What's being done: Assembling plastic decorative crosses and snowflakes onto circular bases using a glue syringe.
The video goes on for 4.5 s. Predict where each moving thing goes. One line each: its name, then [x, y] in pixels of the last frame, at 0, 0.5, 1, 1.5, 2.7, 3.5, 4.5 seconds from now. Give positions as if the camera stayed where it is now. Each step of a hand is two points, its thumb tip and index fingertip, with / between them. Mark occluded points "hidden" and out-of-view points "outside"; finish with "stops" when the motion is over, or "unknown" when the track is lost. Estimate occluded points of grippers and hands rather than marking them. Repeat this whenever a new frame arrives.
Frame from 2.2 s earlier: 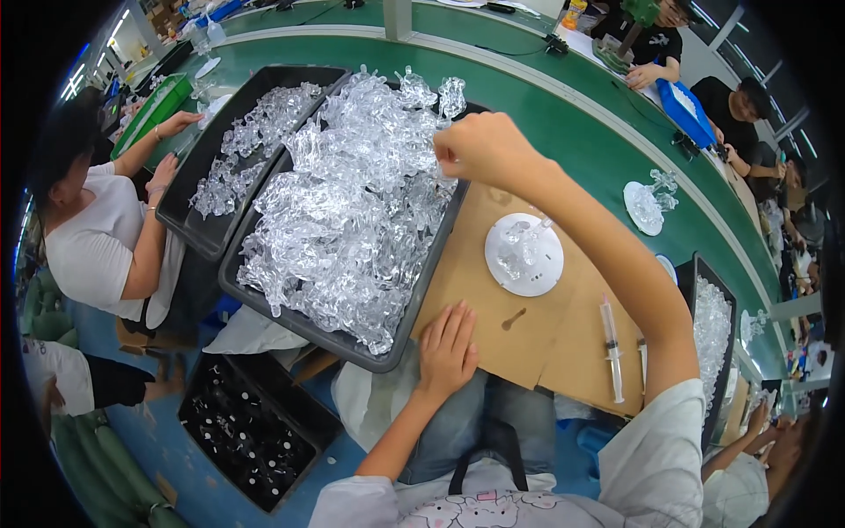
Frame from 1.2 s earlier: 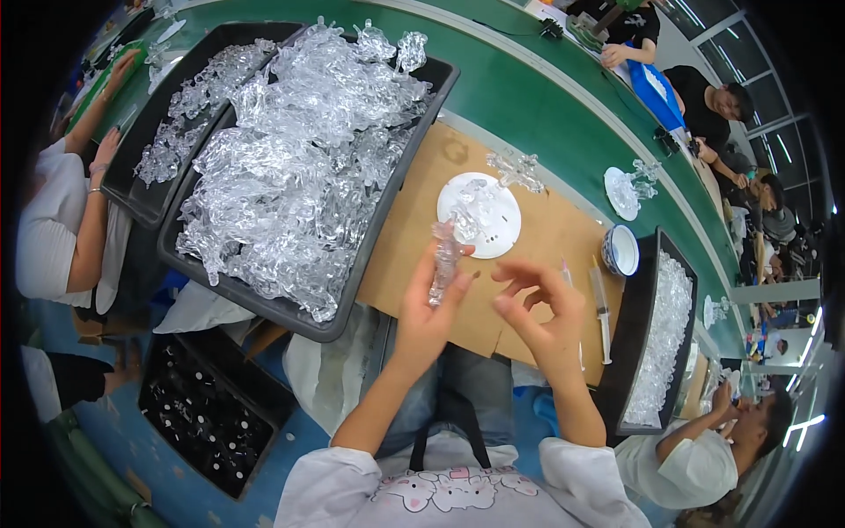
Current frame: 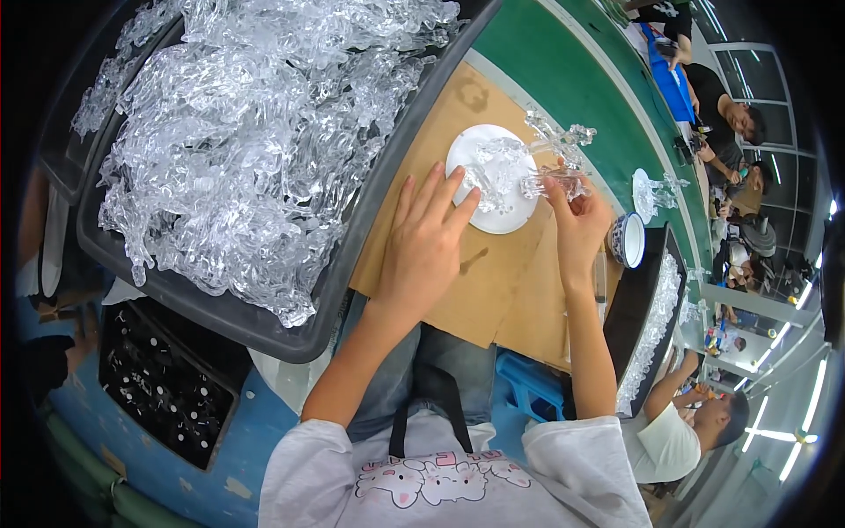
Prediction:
small clear plastic piece: hidden hidden hidden hidden [471, 321] [523, 243] [484, 206]
left hand: [451, 222]/[474, 193] [452, 225]/[474, 195] [449, 228]/[474, 198] [417, 309]/[434, 281] [466, 331]/[462, 293] [476, 286]/[474, 244] [471, 211]/[480, 207]
right hand: [549, 183]/[561, 170] [538, 184]/[553, 167] [527, 196]/[544, 179] [635, 312]/[648, 303] [489, 333]/[485, 307] [523, 249]/[528, 235] [543, 286]/[563, 269]

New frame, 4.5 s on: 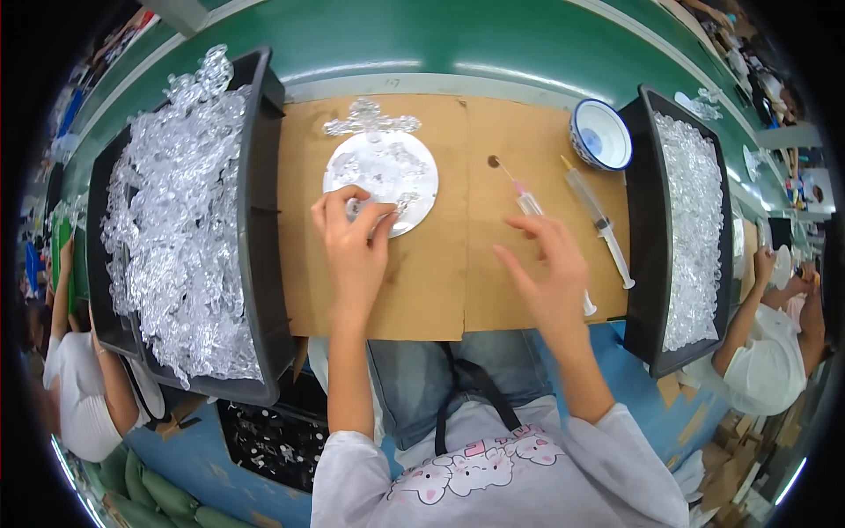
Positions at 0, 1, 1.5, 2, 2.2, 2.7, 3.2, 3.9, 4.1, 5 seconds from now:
white round base with clear cross: [380, 181] [380, 187] [380, 187] [382, 187] [382, 187] [382, 187] [386, 190] [383, 200] [388, 202] [390, 205]
clear plastic figurine: [400, 158] [409, 166] [409, 168] [412, 167] [412, 167] [413, 167] [415, 165] [408, 174] stops
small clear plastic piece: [400, 205] [401, 210] [401, 209] [404, 208] [404, 208] [404, 209] [403, 211] [395, 222] [402, 223] [408, 227]
glue syringe with pink needle: [544, 232] [500, 280] [497, 279] [497, 283] [496, 284] [496, 285] [516, 290] [511, 300] [512, 299] [510, 310]
right hand: [503, 250]/[517, 219] [525, 313]/[515, 294] [524, 313]/[512, 295] [525, 316]/[512, 300] [523, 319]/[512, 303] [524, 320]/[512, 306] [545, 332]/[538, 317] [544, 341]/[533, 325] [548, 341]/[536, 324] [549, 354]/[536, 334]

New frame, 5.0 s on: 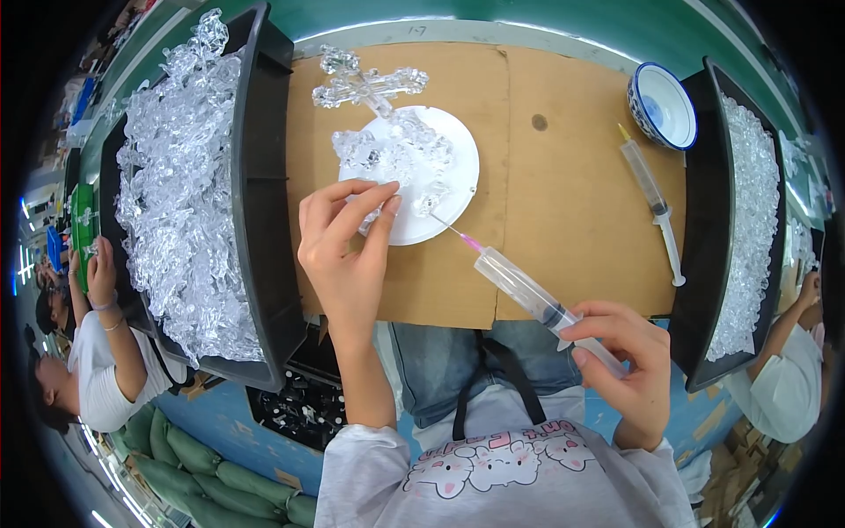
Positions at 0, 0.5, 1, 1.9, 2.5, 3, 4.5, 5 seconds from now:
white round base with clear cross: [409, 173] [411, 174] [408, 171] [406, 175] [405, 178] [405, 179] [392, 238] [404, 226]
small clear plastic piece: [430, 199] [433, 200] [423, 196] [429, 200] [429, 204] [428, 207] [371, 207] [386, 193]
glue syringe with pink needle: [545, 308] [549, 308] [577, 276] [579, 260] [581, 266] [583, 263] [564, 324] [551, 310]
left hand: [392, 204]/[390, 186] [395, 205]/[393, 187] [382, 199]/[376, 180] [390, 204]/[386, 186] [386, 206]/[382, 185] [385, 210]/[381, 189] [341, 285]/[345, 267] [407, 309]/[356, 271]
right hand: [583, 356]/[571, 334] [586, 355]/[574, 332] [615, 338]/[609, 307] [630, 321]/[615, 286] [631, 325]/[615, 292] [643, 316]/[624, 290] [607, 355]/[595, 344] [599, 339]/[582, 326]

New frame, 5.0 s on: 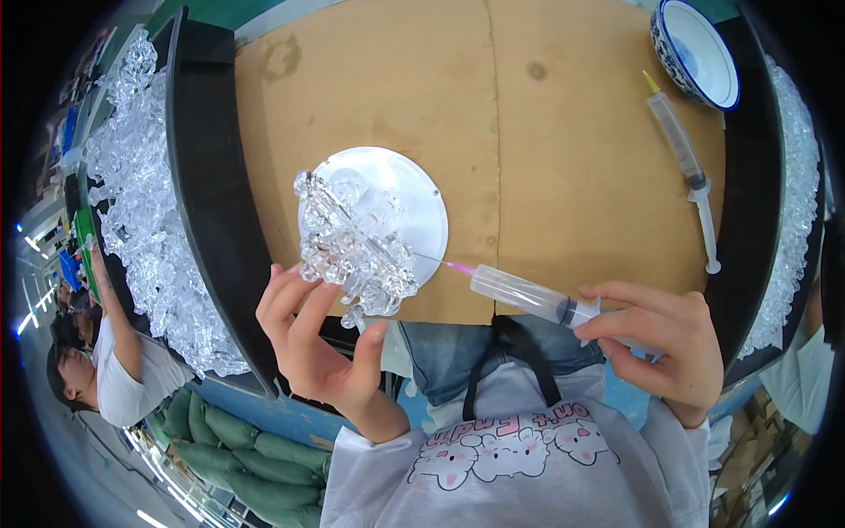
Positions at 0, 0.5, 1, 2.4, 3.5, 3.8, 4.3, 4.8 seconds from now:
white round base with clear cross: [374, 222] [373, 222] [377, 237] [371, 241] [357, 213] [386, 185] [437, 158] hidden
clear plastic figurine: hidden hidden hidden hidden [438, 216] [504, 146] [529, 84] outside
small clear plastic piece: [347, 186] hidden hidden hidden [376, 144] [400, 106] hidden hidden
glue syringe with pink needle: [558, 308] [557, 318] [580, 334] [592, 356] [642, 228] [646, 178] [645, 185] [609, 197]
left hand: [385, 319]/[324, 283] [326, 267]/[303, 241] [321, 256]/[303, 227] [327, 244]/[307, 222] [360, 217]/[343, 201] [428, 192]/[402, 173] [479, 174]/[463, 141] outside
right hand: [614, 343]/[594, 333] [623, 360]/[589, 355] [628, 377]/[608, 372] [640, 414]/[616, 409] [655, 299]/[659, 272] [651, 232]/[660, 202] [654, 240]/[659, 213] [626, 254]/[634, 231]

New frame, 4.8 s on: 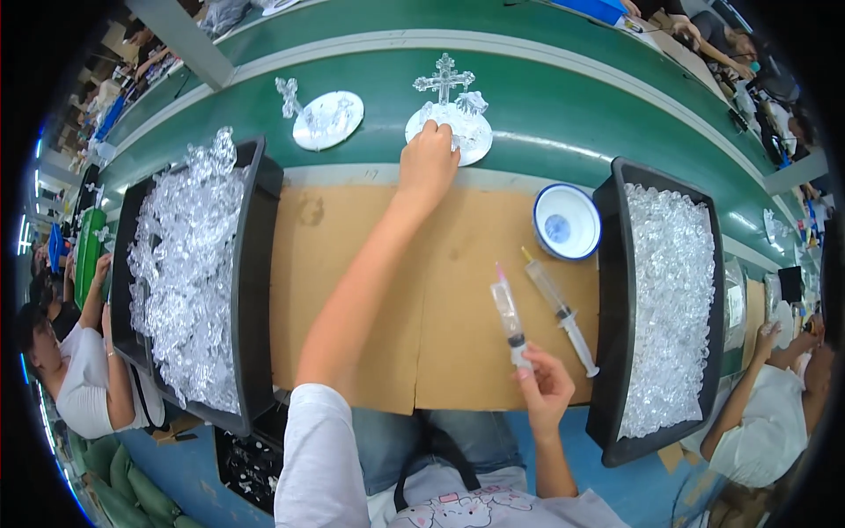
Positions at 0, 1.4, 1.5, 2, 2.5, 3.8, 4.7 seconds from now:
white round base with clear cross: [449, 133] [465, 155] stops
white round base with clear cross: [327, 120] [364, 319] [364, 323] [355, 325] [355, 325] [361, 321] [363, 319]
clear plastic figurine: hidden hidden hidden [195, 293] [373, 402] [393, 283] [385, 294]
left hand: [455, 151]/[447, 137] [352, 286]/[347, 267] [348, 289]/[334, 261] [297, 402]/[293, 370] [411, 415]/[396, 381] [364, 363]/[351, 344] unknown
right hand: [522, 370]/[527, 353] [333, 331]/[314, 284] [242, 269]/[230, 241] [246, 263]/[214, 264] [420, 403]/[430, 351] [421, 279]/[432, 261] [413, 289]/[423, 261]

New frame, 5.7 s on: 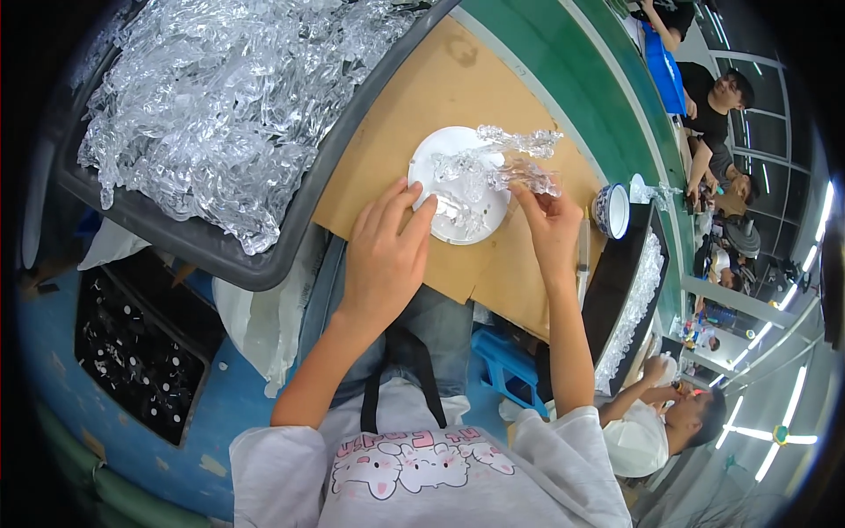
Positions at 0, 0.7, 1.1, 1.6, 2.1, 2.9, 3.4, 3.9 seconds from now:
small clear plastic piece: hidden hidden hidden hidden hidden [588, 323] [603, 345] [534, 258]
left hand: [421, 228]/[432, 200] [424, 228]/[436, 202] [427, 229]/[436, 201] [424, 228]/[435, 202] [388, 254]/[413, 221] [375, 260]/[389, 229] [379, 261]/[392, 234] [429, 250]/[446, 218]
right hand: [516, 189]/[522, 173] [537, 179]/[534, 183] [519, 191]/[530, 173] [512, 190]/[523, 170] [563, 256]/[584, 231] [588, 330]/[592, 324] [599, 353]/[606, 342] [541, 282]/[547, 257]

